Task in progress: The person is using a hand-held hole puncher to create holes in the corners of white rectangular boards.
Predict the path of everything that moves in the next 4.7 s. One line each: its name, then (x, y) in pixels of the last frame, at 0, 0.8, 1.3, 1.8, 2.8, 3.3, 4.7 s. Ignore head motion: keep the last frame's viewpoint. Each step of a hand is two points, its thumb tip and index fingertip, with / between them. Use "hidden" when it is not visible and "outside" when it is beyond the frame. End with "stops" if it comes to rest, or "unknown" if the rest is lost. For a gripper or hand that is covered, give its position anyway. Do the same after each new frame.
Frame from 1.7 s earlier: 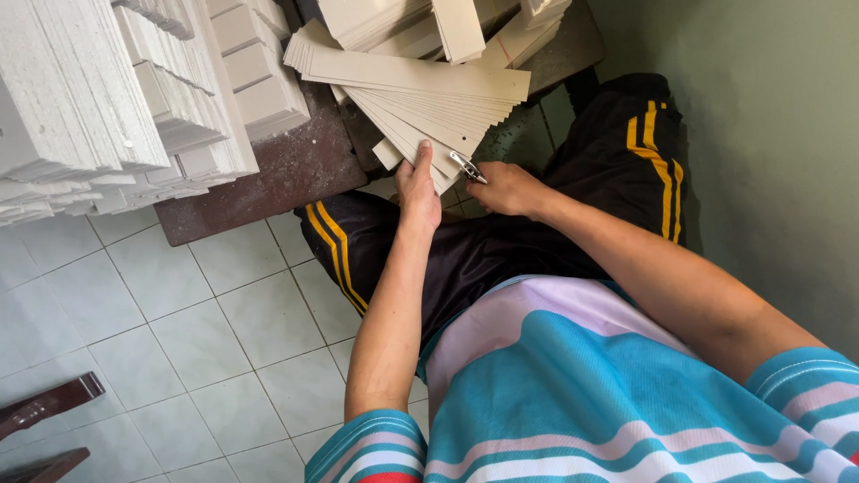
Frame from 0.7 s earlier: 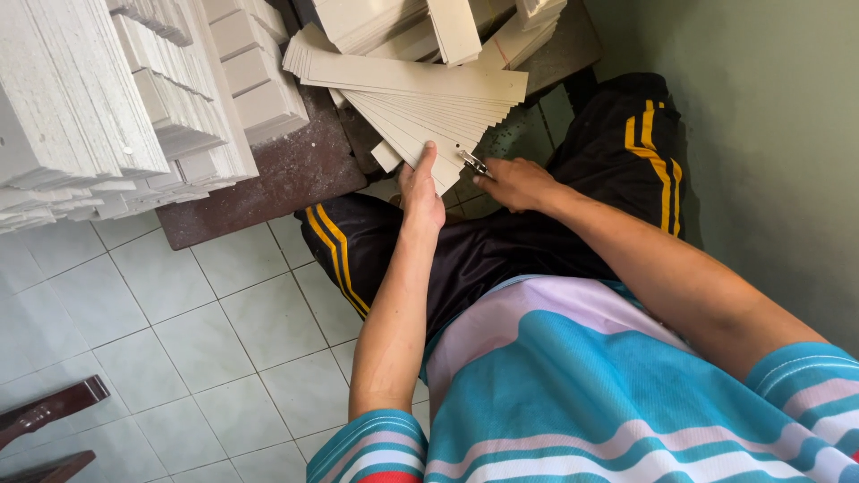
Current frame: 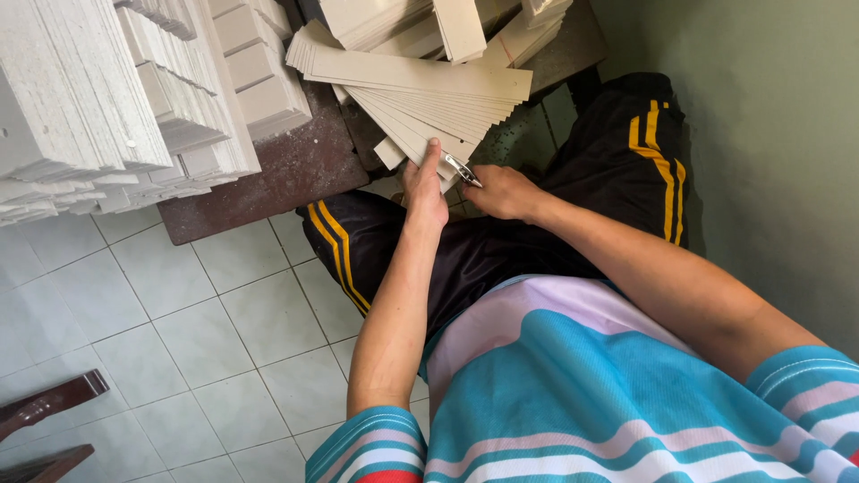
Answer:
metal hand-held hole puncher: (463, 170) (471, 163) (479, 164) (477, 172) (468, 170) (472, 165) (470, 175)
left hand: (436, 143)/(429, 146) (429, 147)/(427, 150) (414, 130)/(424, 133) (423, 147)/(423, 146) (426, 143)/(428, 143) (428, 140)/(430, 140) (421, 144)/(421, 143)
right hand: (465, 189)/(476, 196) (478, 182)/(492, 178) (480, 182)/(492, 189) (481, 183)/(493, 197) (465, 196)/(465, 197) (479, 189)/(476, 191) (470, 189)/(486, 202)

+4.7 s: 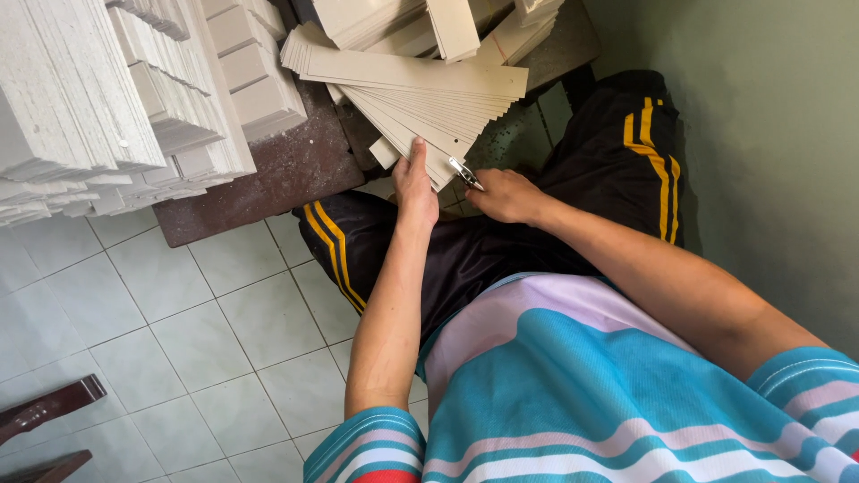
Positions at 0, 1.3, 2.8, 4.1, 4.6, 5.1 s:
right hand: (467, 189)/(483, 202) (471, 196)/(463, 196) (463, 192)/(476, 203) (477, 181)/(484, 179) (483, 185)/(505, 195) (474, 194)/(489, 202)

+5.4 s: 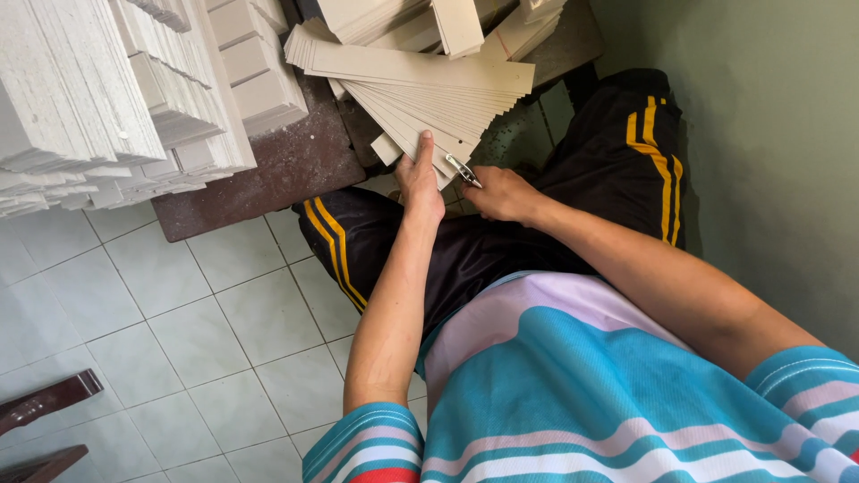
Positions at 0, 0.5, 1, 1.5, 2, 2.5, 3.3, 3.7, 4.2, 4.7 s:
metal hand-held hole puncher: (464, 170) (469, 166) (476, 160) (477, 157) (484, 165) (482, 171) (468, 170) (473, 161) (479, 170) (461, 175)
right hand: (464, 192)/(474, 205) (473, 190)/(466, 191) (482, 176)/(498, 176) (482, 176)/(482, 164) (483, 180)/(500, 189) (483, 189)/(496, 197) (466, 194)/(463, 194) (478, 177)/(491, 176) (478, 184)/(495, 189) (461, 196)/(472, 206)

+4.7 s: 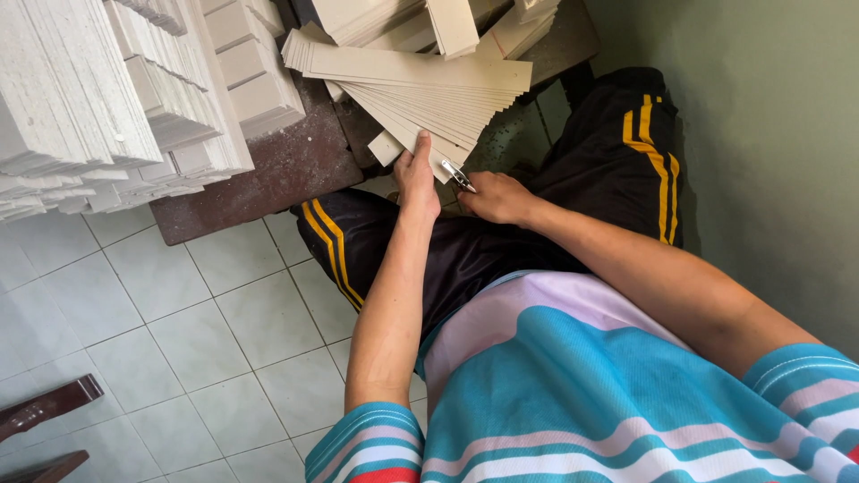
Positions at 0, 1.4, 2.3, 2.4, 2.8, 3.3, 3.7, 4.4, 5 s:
metal hand-held hole puncher: (459, 176) (464, 174) (616, 91) (621, 89) (624, 85) (623, 87) (619, 88) (614, 90) (609, 91)
bunch of white rectangular boards: (409, 89) (411, 92) (411, 77) (410, 78) (402, 71) (391, 101) (332, 23) (337, 3) outside
left hand: (426, 133)/(424, 139) (426, 129)/(425, 138) (407, 82)/(416, 107) (401, 82)/(395, 106) (405, 54)/(370, 81) (398, 94)/(361, 97) (357, 50)/(319, 23) outside outside
right hand: (459, 196)/(471, 207) (463, 189)/(468, 187) (604, 96)/(603, 79) (610, 90)/(605, 78) (611, 90)/(607, 78) (611, 90)/(607, 78) (607, 91)/(603, 82) (602, 95)/(600, 84) (601, 93)/(596, 83)

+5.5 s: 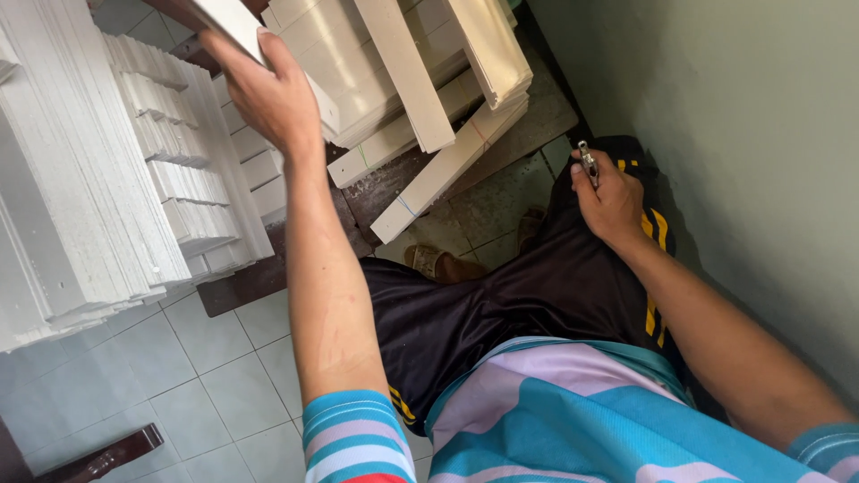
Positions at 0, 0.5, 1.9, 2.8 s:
metal hand-held hole puncher: (588, 162) (588, 162) (587, 164) (493, 87)
bunch of white rectangular boards: (255, 47) (313, 59) (266, 30) (101, 88)
left hand: (257, 38)/(221, 24) (316, 68)/(294, 53) (268, 31)/(232, 16) (184, 100)/(165, 74)
right hand: (579, 166)/(576, 155) (579, 167)/(577, 154) (579, 167)/(578, 156) (460, 106)/(457, 95)

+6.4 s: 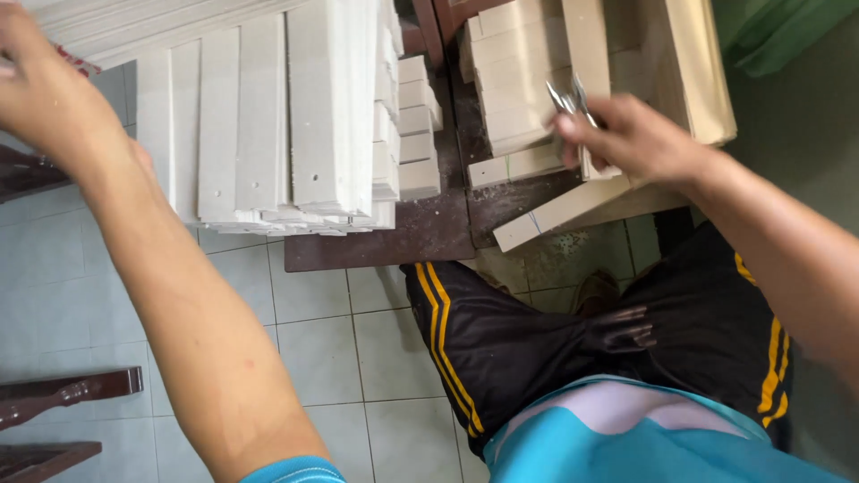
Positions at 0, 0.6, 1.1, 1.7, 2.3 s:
metal hand-held hole puncher: (572, 110) (703, 257) (679, 250) (675, 247) (666, 252)
bunch of white rectangular boards: (588, 60) (588, 60) (571, 75) (576, 86) (572, 94)
left hand: (4, 14)/(3, 48) (590, 162)/(563, 125) (609, 132)/(556, 117) (599, 139)/(558, 124) (589, 144)/(550, 125)
right hand: (563, 129)/(553, 133) (708, 263)/(704, 244) (683, 257)/(685, 245) (681, 259)/(681, 247) (669, 261)/(671, 249)

